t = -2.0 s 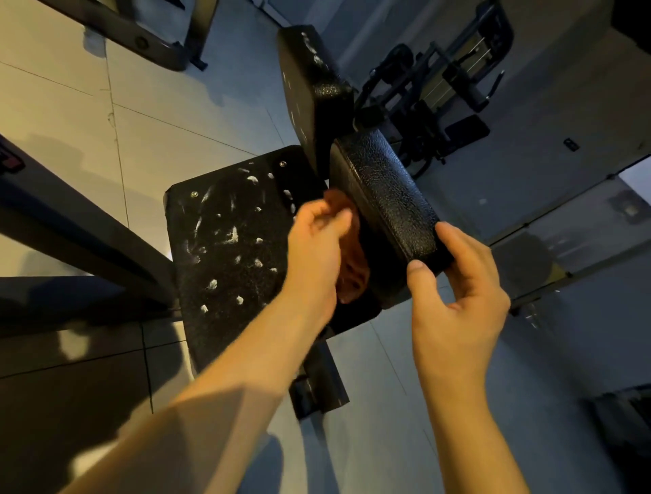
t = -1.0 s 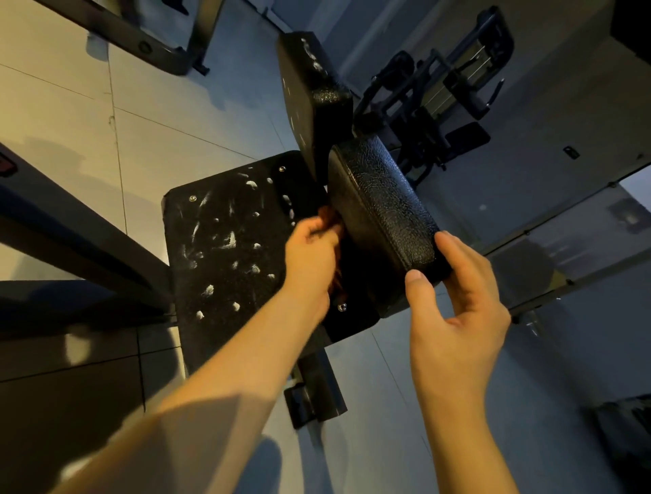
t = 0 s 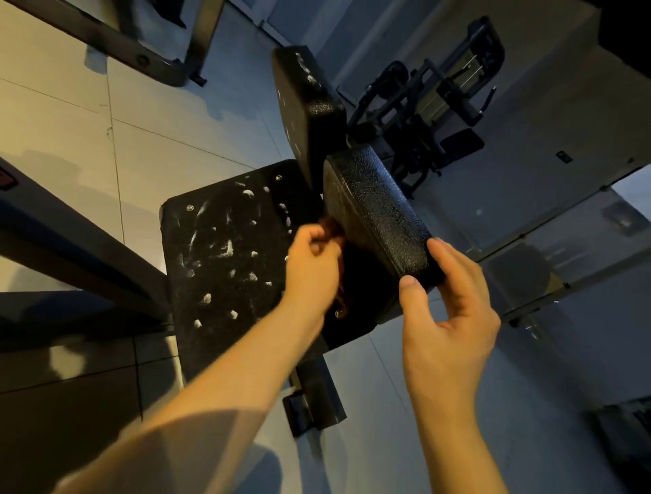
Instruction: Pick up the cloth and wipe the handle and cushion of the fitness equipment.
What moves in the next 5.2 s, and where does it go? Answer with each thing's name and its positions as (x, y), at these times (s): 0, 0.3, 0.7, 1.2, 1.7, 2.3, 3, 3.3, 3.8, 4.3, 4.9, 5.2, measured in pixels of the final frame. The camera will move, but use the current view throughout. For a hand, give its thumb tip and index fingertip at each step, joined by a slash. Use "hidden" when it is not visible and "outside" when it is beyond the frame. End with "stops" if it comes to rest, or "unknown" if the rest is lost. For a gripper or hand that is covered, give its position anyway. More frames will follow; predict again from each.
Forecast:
reddish-brown cloth: (339, 267) (332, 276) (334, 284) (316, 233) (339, 256) (322, 174) (333, 203) (320, 150) (322, 193) (331, 266) (334, 266) (322, 239)
left hand: (336, 247)/(339, 236) (341, 248)/(345, 240) (348, 258)/(340, 243) (320, 208)/(306, 201) (345, 240)/(330, 223) (334, 183)/(325, 165) (351, 204)/(334, 193) (334, 148)/(320, 146) (326, 187)/(325, 179) (330, 238)/(331, 229) (339, 247)/(341, 240) (330, 229)/(334, 220)

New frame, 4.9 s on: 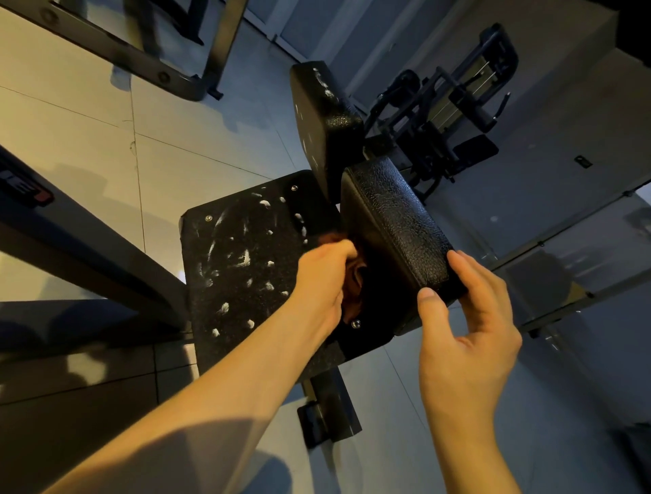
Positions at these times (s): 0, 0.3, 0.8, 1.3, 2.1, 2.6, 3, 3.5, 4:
reddish-brown cloth: (351, 277) (339, 250) (358, 295) (362, 345) (317, 403) (312, 405) (331, 412) (305, 413) (294, 280)
left hand: (356, 258)/(358, 251) (347, 240)/(351, 231) (365, 274)/(370, 269) (370, 333)/(374, 323) (308, 368)/(307, 359) (294, 390)/(299, 394) (325, 396)/(347, 361) (303, 372)/(302, 365) (257, 292)/(270, 284)
right hand: (430, 290)/(451, 252) (427, 292)/(450, 254) (441, 304)/(455, 261) (471, 333)/(468, 313) (346, 392)/(326, 378) (346, 382)/(345, 376) (360, 388)/(354, 378) (340, 389)/(333, 386) (330, 317)/(320, 299)

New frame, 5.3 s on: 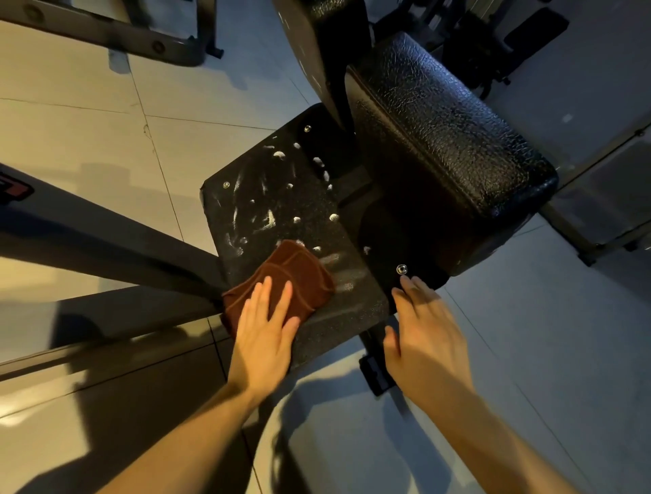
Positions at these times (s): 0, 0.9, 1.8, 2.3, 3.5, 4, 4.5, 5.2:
reddish-brown cloth: (283, 283) (315, 265) (344, 255) (345, 277) (346, 233) (274, 275) (291, 255) (293, 245)
left hand: (293, 314)/(285, 283) (352, 282)/(344, 249) (369, 270)/(380, 241) (366, 294)/(372, 263) (361, 251)/(356, 215) (293, 291)/(282, 257) (296, 273)/(287, 242) (304, 263)/(289, 232)
right hand: (393, 329)/(401, 295) (367, 322)/(399, 282) (362, 333)/(399, 285) (363, 329)/(399, 284) (352, 325)/(394, 278) (351, 333)/(394, 280) (349, 328)/(391, 277) (347, 328)/(390, 276)

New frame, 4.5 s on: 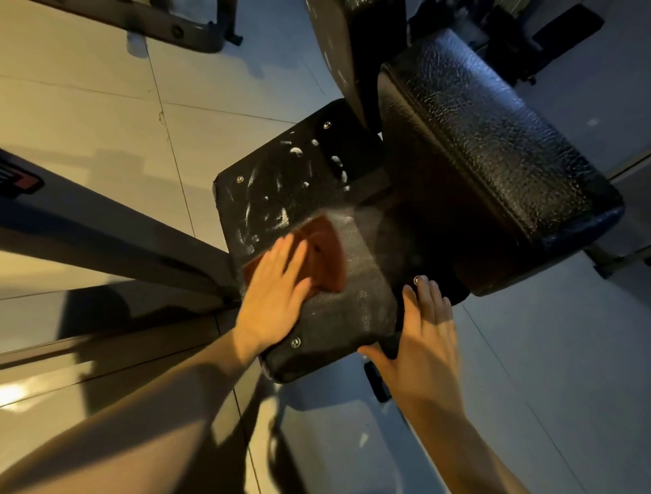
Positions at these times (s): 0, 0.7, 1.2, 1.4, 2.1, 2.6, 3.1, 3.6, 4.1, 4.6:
reddish-brown cloth: (303, 258) (306, 247) (365, 247) (303, 243) (282, 260) (343, 233) (370, 262) (358, 279) (372, 274) (366, 268)
left hand: (308, 277)/(300, 244) (317, 268)/(303, 233) (386, 270)/(385, 226) (310, 264)/(294, 234) (298, 279)/(281, 250) (359, 260)/(345, 222) (389, 283)/(391, 243) (375, 300)/(381, 257) (390, 293)/(394, 254) (380, 286)/(383, 256)
right hand: (361, 339)/(407, 288) (359, 339)/(407, 287) (359, 339)/(412, 286) (358, 341)/(410, 286) (358, 340)/(408, 287) (357, 339)/(410, 286) (358, 339)/(412, 284) (357, 341)/(415, 281) (379, 331)/(434, 287) (378, 332)/(435, 290)

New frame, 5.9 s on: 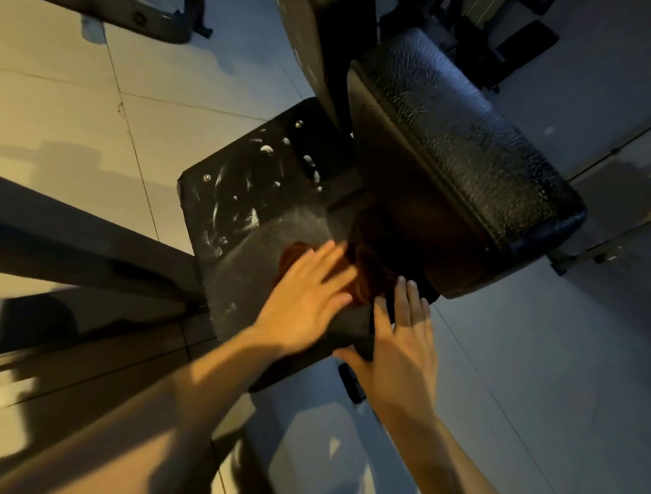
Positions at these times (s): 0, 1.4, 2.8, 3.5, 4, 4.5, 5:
reddish-brown cloth: (334, 271) (300, 231) (263, 258) (289, 287) (313, 303) (327, 294) (293, 245)
left hand: (347, 288)/(353, 261) (318, 240)/(318, 210) (286, 274)/(263, 238) (334, 321)/(302, 275) (346, 339)/(332, 290) (347, 312)/(354, 275) (321, 251)/(312, 214)
right hand: (338, 346)/(383, 297) (331, 347)/(385, 293) (332, 345)/(384, 291) (332, 344)/(386, 291) (330, 342)/(384, 289) (331, 343)/(386, 291) (325, 347)/(384, 291)

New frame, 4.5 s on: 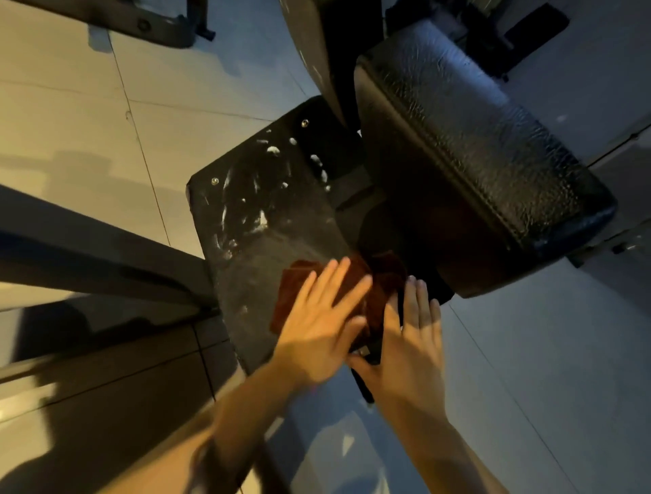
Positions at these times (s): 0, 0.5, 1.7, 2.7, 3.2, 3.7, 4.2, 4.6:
reddish-brown cloth: (338, 295) (302, 246) (283, 257) (331, 259) (331, 262) (341, 263) (313, 236) (286, 238)
left hand: (358, 313)/(365, 276) (330, 252)/(321, 215) (318, 266)/(311, 235) (370, 279)/(380, 248) (372, 288)/(382, 247) (378, 280)/(377, 234) (338, 238)/(328, 209) (308, 246)/(302, 219)
right hand: (344, 345)/(398, 290) (338, 349)/(396, 291) (340, 350)/(395, 292) (336, 349)/(396, 292) (336, 349)/(393, 291) (335, 350)/(392, 292) stops

